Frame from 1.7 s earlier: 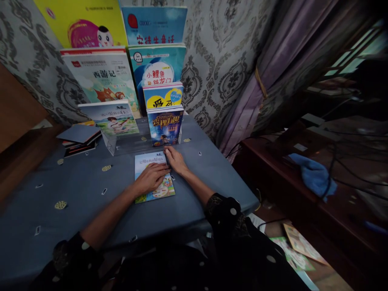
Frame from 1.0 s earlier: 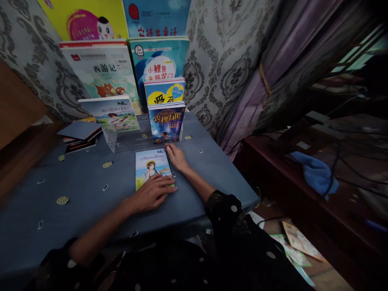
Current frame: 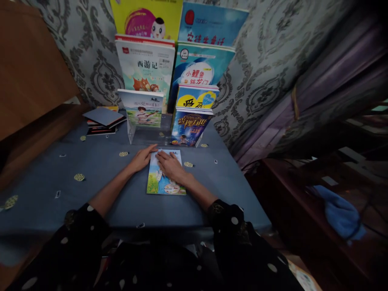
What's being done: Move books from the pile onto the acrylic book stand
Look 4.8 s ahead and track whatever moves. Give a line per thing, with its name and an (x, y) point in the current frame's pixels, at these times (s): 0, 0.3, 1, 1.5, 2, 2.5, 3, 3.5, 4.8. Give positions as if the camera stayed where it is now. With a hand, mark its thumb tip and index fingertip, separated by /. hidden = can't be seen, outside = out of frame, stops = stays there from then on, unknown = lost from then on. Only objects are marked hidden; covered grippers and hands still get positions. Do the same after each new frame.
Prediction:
light blue paperback with a girl on the cover: (166, 171) (165, 171) (166, 172) (164, 171) (167, 172) (167, 172) (167, 171) (155, 169) (153, 167)
left hand: (150, 154)/(158, 145) (149, 155)/(158, 146) (151, 156)/(159, 150) (152, 156)/(159, 151) (152, 156)/(159, 150) (153, 156)/(159, 151) (172, 175)/(175, 175) (175, 182)/(165, 186) (172, 175)/(168, 174)
right hand: (158, 163)/(154, 157) (149, 170)/(143, 163) (149, 193)/(146, 178) (168, 182)/(166, 168) (171, 159)/(173, 151) (171, 159)/(172, 150) (174, 157)/(173, 151) (178, 154)/(175, 154) (179, 154)/(177, 163)

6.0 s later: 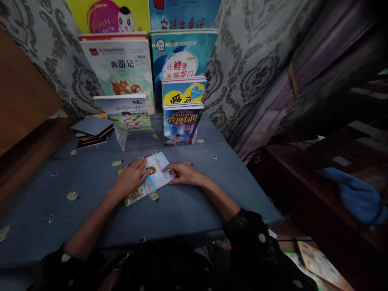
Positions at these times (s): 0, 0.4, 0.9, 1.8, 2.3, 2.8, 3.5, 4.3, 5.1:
light blue paperback with a girl on the cover: (146, 176) (153, 179) (155, 179) (156, 179) (157, 179) (156, 176) (137, 161) (123, 110) (129, 113)
left hand: (149, 171)/(147, 160) (146, 178)/(139, 176) (154, 170)/(154, 160) (163, 196)/(168, 181) (141, 160)/(140, 159) unknown
right hand: (169, 184)/(162, 172) (173, 166)/(168, 162) (173, 159)/(168, 155) (170, 167)/(168, 159) (161, 177)/(162, 162) (163, 163)/(162, 159) (154, 162)/(151, 146) (145, 103)/(138, 96) (145, 114)/(144, 101)

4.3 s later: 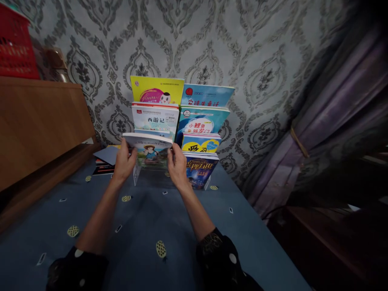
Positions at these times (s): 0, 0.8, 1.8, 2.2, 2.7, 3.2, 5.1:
left hand: (138, 146)/(134, 140) (138, 152)/(138, 145) (142, 155)/(137, 140) (146, 153)/(137, 139) stops
right hand: (169, 150)/(164, 143) (165, 156)/(166, 145) (163, 158)/(166, 145) (163, 158)/(165, 146) (163, 158)/(165, 146) (164, 156)/(165, 145) (170, 148)/(167, 138)

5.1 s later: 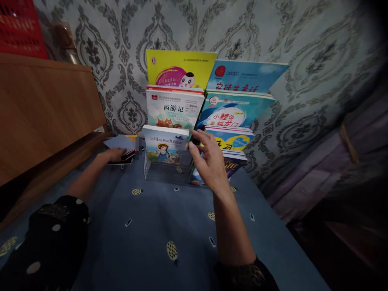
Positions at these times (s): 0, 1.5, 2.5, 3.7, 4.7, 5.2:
plain gray-blue notebook: hidden (110, 163) (117, 191) (172, 225) stops
right hand: (189, 143)/(186, 131) (176, 172)/(167, 155) (176, 230)/(168, 222) (189, 214)/(186, 209) (186, 210)/(181, 202) (187, 210)/(182, 202)

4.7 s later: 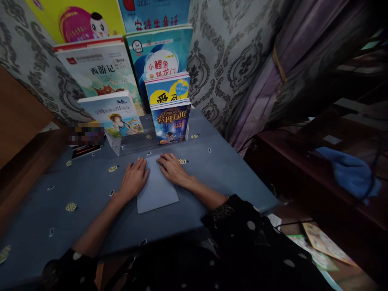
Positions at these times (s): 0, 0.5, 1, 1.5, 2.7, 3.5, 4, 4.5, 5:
left hand: (147, 169)/(147, 161) (156, 168)/(158, 160) (161, 167)/(165, 158) (161, 166)/(167, 158) (130, 170)/(138, 160) (131, 169)/(139, 162) (144, 171)/(147, 164) (161, 163)/(165, 156) (164, 175)/(171, 170)
right hand: (160, 166)/(156, 162) (160, 165)/(156, 161) (168, 157)/(161, 149) (167, 158)/(161, 149) (142, 174)/(136, 170) (139, 215)/(133, 210) (141, 225)/(131, 218) stops

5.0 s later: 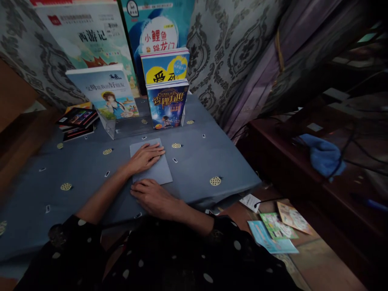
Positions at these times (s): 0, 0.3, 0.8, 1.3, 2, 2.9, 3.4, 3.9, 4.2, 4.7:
plain gray-blue notebook: (150, 162) (150, 163) (150, 162) (151, 165) (135, 181) (149, 155) (150, 163) stops
left hand: (159, 157)/(166, 154) (164, 167)/(171, 165) (168, 180)/(176, 183) (160, 171)/(171, 165) (148, 167)/(139, 159) (148, 148)/(144, 152) (133, 177)/(141, 175) (135, 161)/(137, 154) (138, 156)/(140, 150) (148, 150)/(153, 144)
right hand: (136, 200)/(128, 195) (135, 200)/(129, 193) (137, 202)/(129, 196) (148, 205)/(140, 199) (160, 192)/(154, 184) (176, 167)/(171, 159) (164, 182)/(157, 180) (161, 173)/(157, 165) stops

